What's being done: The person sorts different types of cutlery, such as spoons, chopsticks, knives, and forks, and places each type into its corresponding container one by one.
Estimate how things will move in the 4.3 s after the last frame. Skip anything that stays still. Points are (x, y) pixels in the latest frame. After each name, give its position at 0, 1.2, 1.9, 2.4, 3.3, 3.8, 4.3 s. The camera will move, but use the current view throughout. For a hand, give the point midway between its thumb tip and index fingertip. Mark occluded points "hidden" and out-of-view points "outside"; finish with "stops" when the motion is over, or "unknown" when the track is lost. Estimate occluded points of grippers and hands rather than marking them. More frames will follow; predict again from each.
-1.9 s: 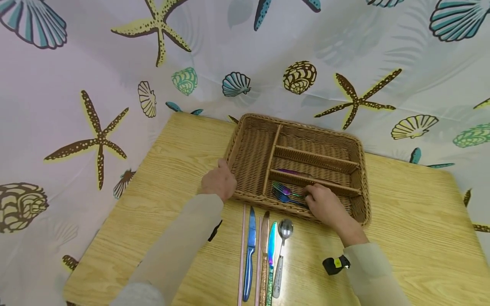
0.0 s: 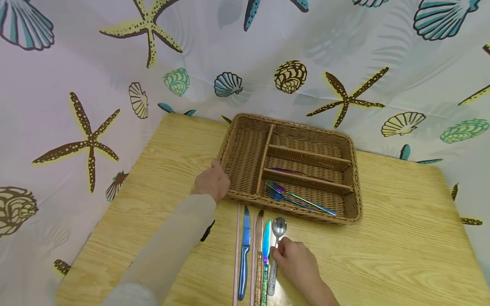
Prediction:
silver spoon: (276, 252) (288, 246) (303, 179) (311, 146) (298, 149) (289, 146) (289, 146)
right hand: (277, 249) (285, 243) (304, 183) (311, 149) (301, 145) (300, 146) (293, 177)

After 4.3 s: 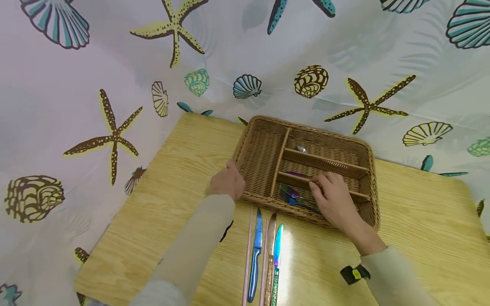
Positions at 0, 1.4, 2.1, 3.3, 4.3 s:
iridescent knife with green handle: (276, 264) (289, 264) (305, 260) (322, 214) (318, 175)
right hand: (309, 182) (293, 264) (309, 262) (315, 208) (316, 174)

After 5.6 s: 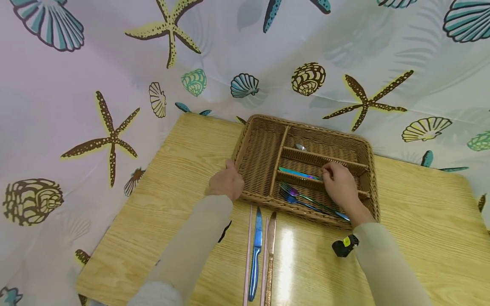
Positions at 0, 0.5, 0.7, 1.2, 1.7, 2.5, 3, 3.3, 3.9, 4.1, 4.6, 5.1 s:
copper table knife: (270, 257) (270, 257) (270, 257) (270, 257) (274, 258) (308, 260) (311, 264) (313, 258) (319, 225) (322, 206) (324, 178) (319, 171)
right hand: (320, 169) (304, 196) (295, 212) (275, 253) (278, 257) (312, 259) (311, 260) (311, 256) (316, 224) (320, 204) (321, 176) (316, 172)

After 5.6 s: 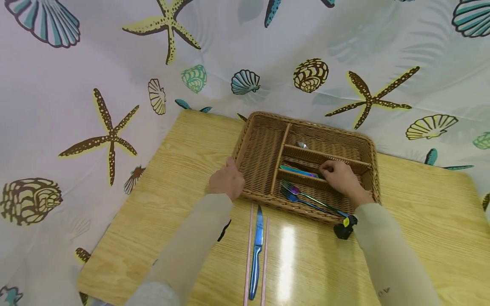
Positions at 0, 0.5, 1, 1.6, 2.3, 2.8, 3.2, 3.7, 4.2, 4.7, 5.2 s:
pink chopstick: (265, 262) (265, 262) (265, 262) (265, 262) (265, 262) (265, 262) (269, 263) (274, 264) (274, 262) (277, 251) (279, 215)
right hand: (318, 169) (317, 170) (319, 170) (317, 168) (296, 202) (271, 264) (275, 281) (282, 292) (285, 294) (291, 284) (285, 244)

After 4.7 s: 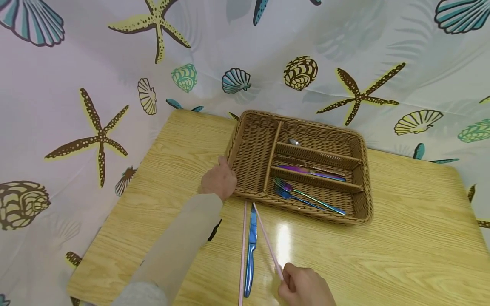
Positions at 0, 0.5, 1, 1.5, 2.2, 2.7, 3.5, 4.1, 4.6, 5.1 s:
pink chopstick: (270, 248) (271, 212) (266, 175) (263, 157) (250, 152) (244, 157) stops
right hand: (284, 280) (278, 240) (271, 199) (262, 171) (245, 164) (238, 171) (240, 169) (241, 172) (254, 242) (257, 251)

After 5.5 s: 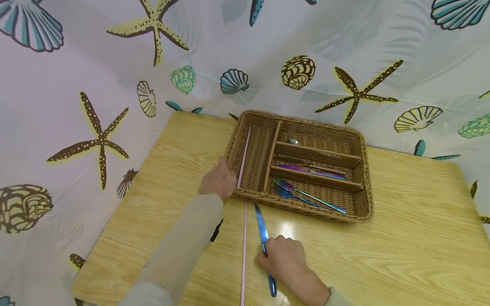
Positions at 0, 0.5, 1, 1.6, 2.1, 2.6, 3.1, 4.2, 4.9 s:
blue pointed knife: (266, 247) (277, 252) (280, 250) (290, 242) (311, 202) (319, 172) (314, 170) (309, 170) (309, 170)
right hand: (270, 252) (280, 256) (286, 254) (291, 244) (307, 203) (319, 173) (314, 165) (310, 172) (244, 239)

